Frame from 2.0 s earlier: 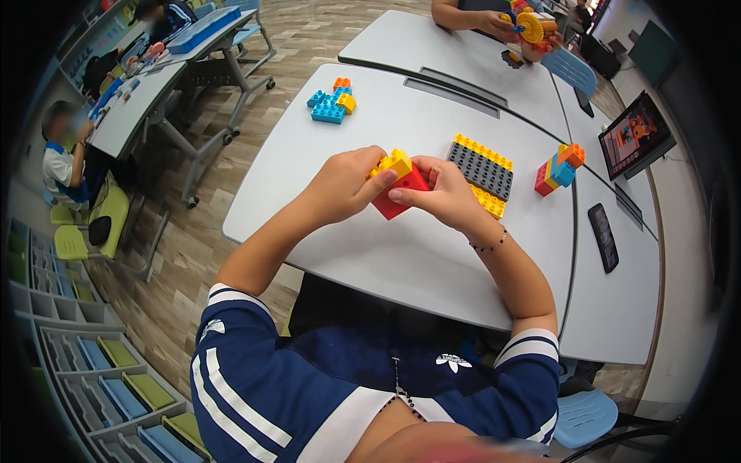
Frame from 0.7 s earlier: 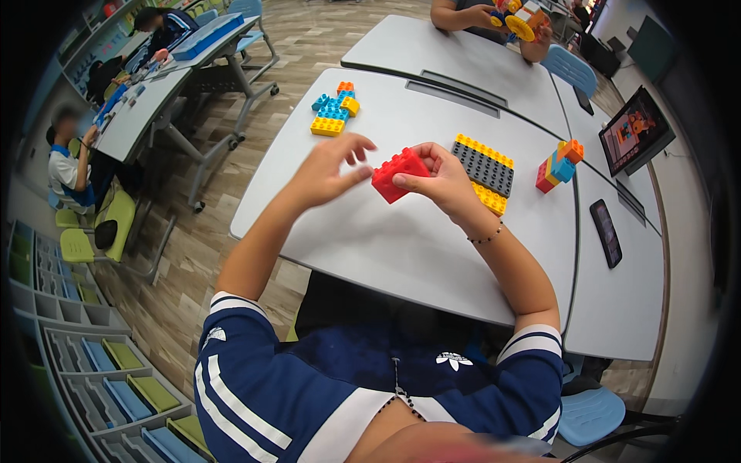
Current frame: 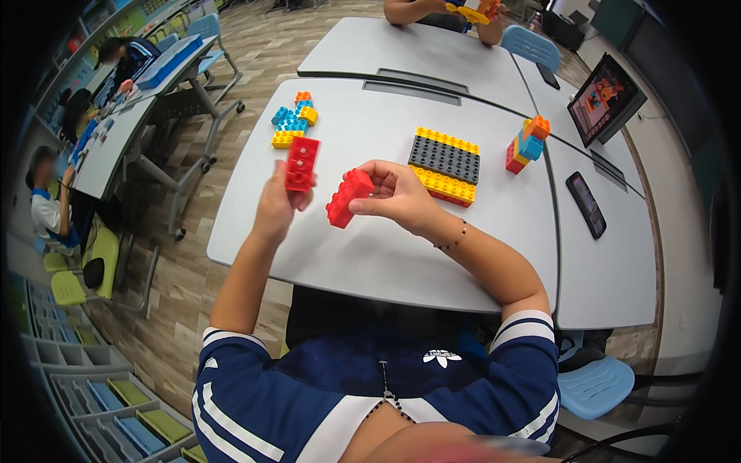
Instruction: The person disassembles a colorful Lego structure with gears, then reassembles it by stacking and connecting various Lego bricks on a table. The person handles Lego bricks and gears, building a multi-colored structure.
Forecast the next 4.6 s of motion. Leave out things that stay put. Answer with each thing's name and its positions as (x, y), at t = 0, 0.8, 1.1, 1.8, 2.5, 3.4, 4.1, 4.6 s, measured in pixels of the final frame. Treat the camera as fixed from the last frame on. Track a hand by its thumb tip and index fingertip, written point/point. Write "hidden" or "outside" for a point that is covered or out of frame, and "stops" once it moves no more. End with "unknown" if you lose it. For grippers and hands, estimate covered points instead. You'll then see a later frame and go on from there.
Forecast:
red brick with holes: (301, 163) (286, 152) stops
red brick with holes: (348, 197) (327, 202) (290, 185) (280, 163) hidden (282, 163) stops
small orange brick: (541, 125) (541, 125) (541, 125) (541, 125) (532, 120) (490, 101) (525, 131) (520, 128)
small orange brick: (536, 131) (536, 131) (536, 131) (536, 131) hidden (482, 113) (487, 116) (479, 100)
blue sloped brick: (534, 149) (534, 149) (534, 149) (534, 149) hidden (485, 141) (486, 147) (487, 122)
yellow sloped brick: (528, 124) (528, 124) (528, 124) (528, 124) hidden (457, 96) (466, 103) (452, 89)
blue rectangular brick: (524, 145) (524, 145) (524, 145) (524, 145) (518, 144) (458, 137) (464, 144) (460, 126)
yellow rectangular brick: (519, 153) (519, 153) (519, 153) (519, 153) (522, 156) (455, 133) (445, 134) (457, 125)
red brick with holes: (515, 157) (515, 157) (515, 157) (515, 157) (518, 163) (442, 141) (432, 139) (448, 134)
red brick with holes: (511, 164) (511, 164) (511, 164) (511, 164) (516, 168) (429, 146) (420, 143) (439, 140)
left hand: (285, 162)/(314, 181) (280, 161)/(271, 144) (273, 155)/(265, 144) (255, 153)/(255, 145) (395, 91)/(398, 72) (489, 113)/(481, 86) (493, 120)/(483, 87) (486, 99)/(468, 75)
right hand: (349, 204)/(346, 180) (328, 212)/(332, 184) (299, 197)/(305, 173) (298, 171)/(309, 148) (516, 119)/(536, 130) (495, 101)/(481, 96) (517, 135)/(523, 127) (522, 118)/(524, 109)

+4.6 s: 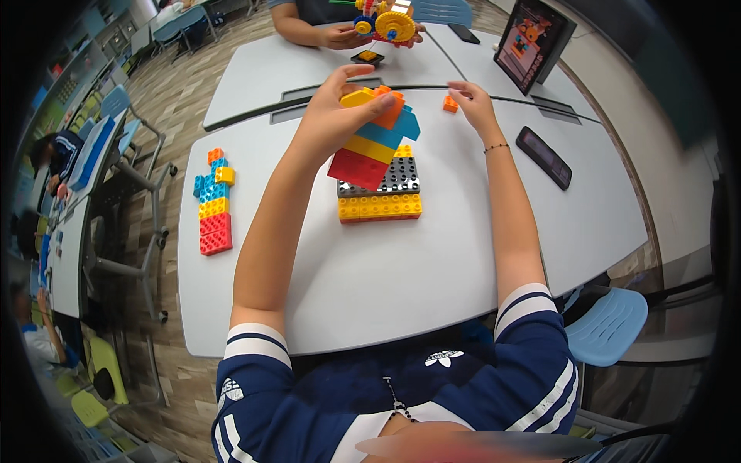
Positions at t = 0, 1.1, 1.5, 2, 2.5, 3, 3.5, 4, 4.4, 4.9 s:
small orange brick: (391, 102) (405, 98) (411, 94) (433, 85) (452, 104) (452, 111) stops
small orange brick: (386, 118) (401, 115) (403, 110) (410, 115) (382, 98) (389, 105) (398, 111) (397, 114) (399, 116) (401, 108)
blue sloped brick: (408, 124) (429, 131) (428, 126) (432, 126) (405, 105) (410, 112) (418, 118) (417, 122) (420, 123) (425, 110)
yellow sloped brick: (358, 98) (374, 91) (377, 86) (379, 86) (352, 79) (359, 84) (369, 90) (369, 91) (371, 94) (368, 85)
blue rectangular brick: (380, 135) (400, 135) (399, 130) (401, 137) (382, 117) (386, 122) (394, 129) (395, 131) (397, 133) (403, 128)
yellow rectangular brick: (370, 149) (389, 152) (389, 146) (390, 153) (374, 132) (379, 137) (385, 145) (386, 146) (388, 147) (397, 144)
red brick with holes: (364, 163) (378, 168) (380, 163) (379, 169) (366, 147) (370, 152) (375, 158) (376, 161) (379, 161) (387, 160)
red brick with holes: (355, 175) (368, 182) (371, 177) (369, 182) (357, 160) (362, 164) (366, 170) (367, 172) (369, 174) (379, 173)
left hand: (398, 99)/(371, 75) (411, 111)/(392, 92) (399, 86)/(387, 88) (407, 98)/(383, 81) (377, 76)/(360, 77) (386, 85)/(363, 81) (394, 91)/(374, 88) (395, 93)/(375, 89) (397, 96)/(377, 90) (395, 87)/(373, 80)
right hand: (449, 93)/(448, 82) (406, 82)/(396, 109) (402, 83)/(396, 102) (432, 65)/(409, 80) (450, 106)/(457, 106) (445, 113)/(455, 94) (440, 122)/(442, 101) (449, 123)/(448, 103) (439, 116)/(452, 95) (420, 97)/(410, 101)

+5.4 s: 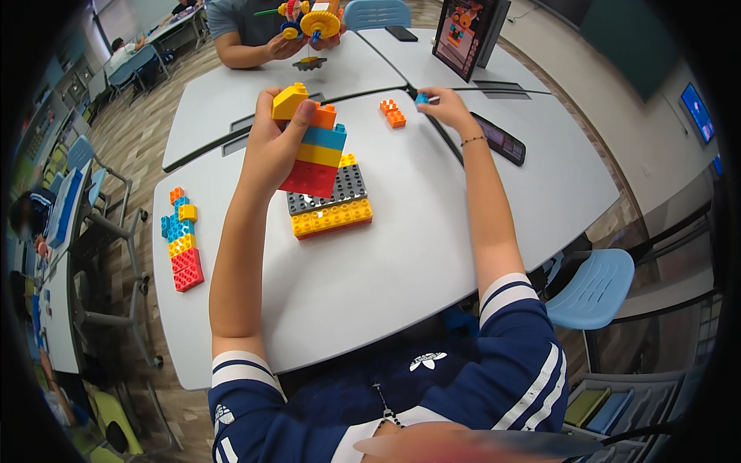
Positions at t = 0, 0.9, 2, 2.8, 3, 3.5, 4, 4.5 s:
small orange brick: (324, 117) (348, 139) (343, 134) (411, 86) (413, 126) (405, 127) stops
blue sloped brick: (423, 100) (415, 124) stops
yellow sloped brick: (291, 101) (329, 116) (381, 130) stops
blue rectangular brick: (323, 137) (347, 157) (344, 153) (327, 128) (325, 125) (333, 129) (334, 130) (352, 130)
yellow rectangular brick: (318, 155) (340, 173) (339, 171) (325, 149) (324, 145) (332, 150) (334, 151) (347, 158)
red brick with holes: (313, 171) (331, 187) (329, 185) (318, 168) (318, 164) (326, 168) (329, 169) (337, 175)
red brick with holes: (307, 186) (321, 199) (321, 198) (311, 183) (311, 179) (319, 183) (322, 184) (331, 190)
left hand: (314, 97)/(296, 95) (349, 124)/(324, 109) (350, 121)/(317, 104) (337, 128)/(313, 87) (335, 122)/(308, 86) (343, 128)/(316, 90) (345, 129)/(318, 92) (337, 116)/(322, 95)
right hand: (416, 107)/(417, 92) (383, 104)/(368, 87) (360, 120)/(358, 111) (409, 102)/(407, 86) (413, 138)/(413, 122) (408, 138)/(406, 116) (404, 135)/(409, 111) (337, 139)/(341, 138)

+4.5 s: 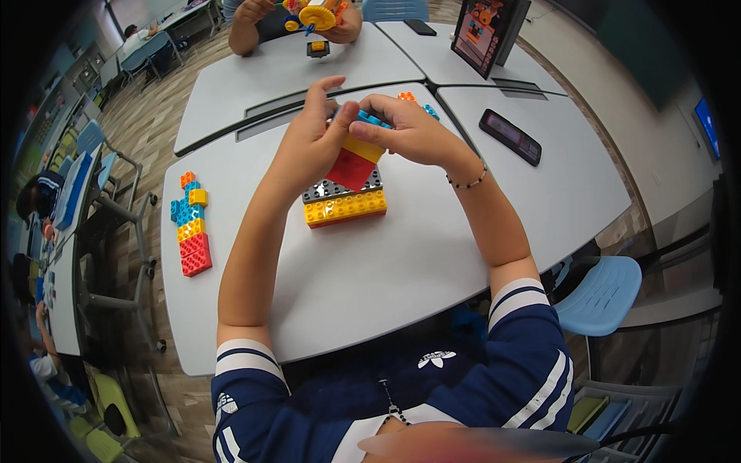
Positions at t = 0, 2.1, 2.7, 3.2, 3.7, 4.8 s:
blue rectangular brick: (370, 120) (423, 131) stops
yellow rectangular brick: (365, 148) (399, 166) (439, 249) (440, 251) (441, 254) (444, 257)
red brick with holes: (354, 164) (388, 186) (429, 264) (430, 266) (431, 267) (434, 271)
red brick with holes: (347, 179) (378, 202) (419, 273) (420, 276) (420, 276) (423, 281)
black smartphone: (511, 137) (501, 134) (501, 131) (503, 132) (508, 136) (499, 107)
left hand: (357, 104)/(342, 83) (397, 164)/(389, 124) (439, 243)/(443, 223) (439, 247)/(443, 226) (440, 249)/(446, 229) (443, 252)/(447, 233)
right hand: (356, 128)/(358, 127) (503, 148)/(511, 130) (497, 146)/(504, 127) (502, 150)/(514, 129) (514, 156)/(530, 132) (506, 131)/(525, 103)

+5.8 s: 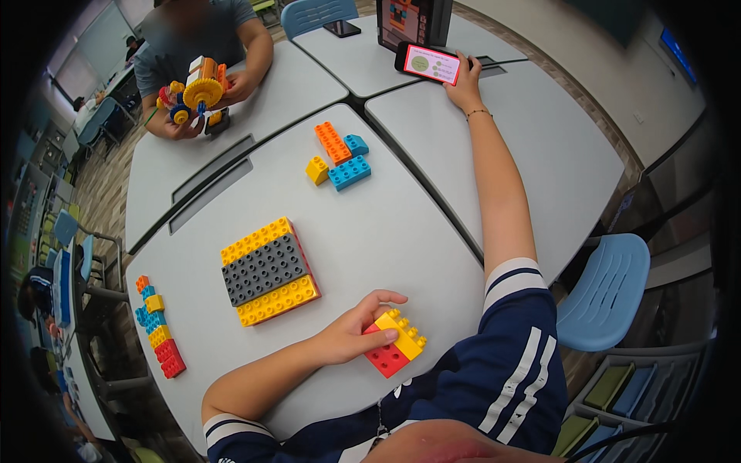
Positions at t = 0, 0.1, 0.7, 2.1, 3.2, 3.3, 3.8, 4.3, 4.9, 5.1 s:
yellow rectangular brick: (402, 333) (402, 332) (403, 333) (387, 314) (306, 343) (304, 343) (371, 182) (362, 186) (347, 200) (347, 200)
red brick with holes: (391, 351) (391, 350) (392, 351) (387, 325) (319, 358) (317, 359) (329, 356) (318, 340) (311, 329) (314, 332)
red brick with holes: (383, 363) (383, 364) (384, 364) (385, 352) (328, 377) (326, 378) (324, 376) (314, 362) (302, 359) (317, 369)
left hand: (397, 334)/(405, 300) (398, 335)/(406, 300) (397, 334)/(407, 300) (387, 329)/(378, 294) (330, 359)/(320, 339) (332, 362)/(320, 340) (336, 373)/(326, 347) (329, 364)/(316, 333) (324, 350)/(315, 327) (329, 357)/(321, 332)
right hand: (445, 81)/(456, 49) (444, 80)/(454, 47) (434, 76)/(443, 42) (401, 163)/(400, 150) (296, 346)/(316, 329) (286, 340)/(310, 327) (355, 187)/(373, 170) (356, 195)/(361, 159) (301, 349)/(305, 320) (302, 328)/(309, 315)

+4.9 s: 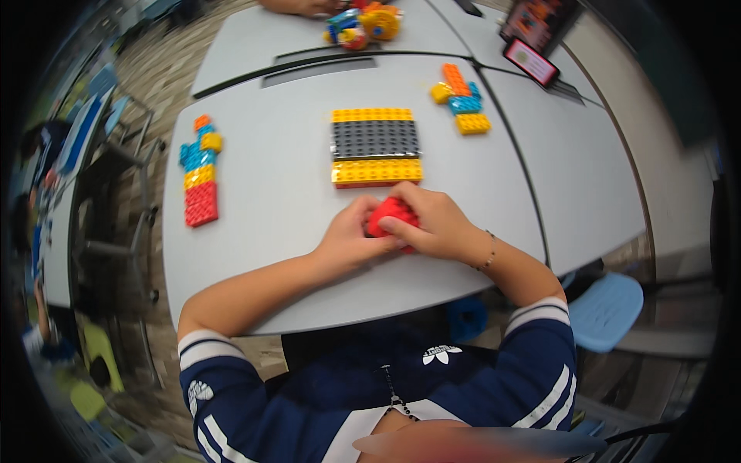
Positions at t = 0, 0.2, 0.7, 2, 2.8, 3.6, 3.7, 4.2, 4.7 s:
red brick with holes: (395, 213) (396, 217) (498, 148) (479, 133) stops
red brick with holes: (389, 231) (398, 247) (403, 250) (428, 187) (488, 147) stops
yellow, gray and red brick base: (375, 145) (375, 145) (375, 145) (375, 145) (375, 145) (382, 137) (381, 137) (388, 155) (388, 154)
left hand: (402, 236)/(393, 216) (405, 244)/(399, 221) (406, 264)/(405, 235) (389, 234)/(377, 191) (327, 156)/(319, 127) (357, 174)/(345, 118) (366, 185)/(357, 120) (393, 216)/(357, 123) (392, 213)/(359, 123)
right hand: (384, 226)/(393, 203) (400, 202)/(398, 200) (489, 160)/(489, 138) (431, 205)/(425, 176) (494, 156)/(492, 132) (409, 146)/(406, 133) (410, 146)/(396, 138) (412, 157)/(385, 143) (411, 156)/(385, 143)

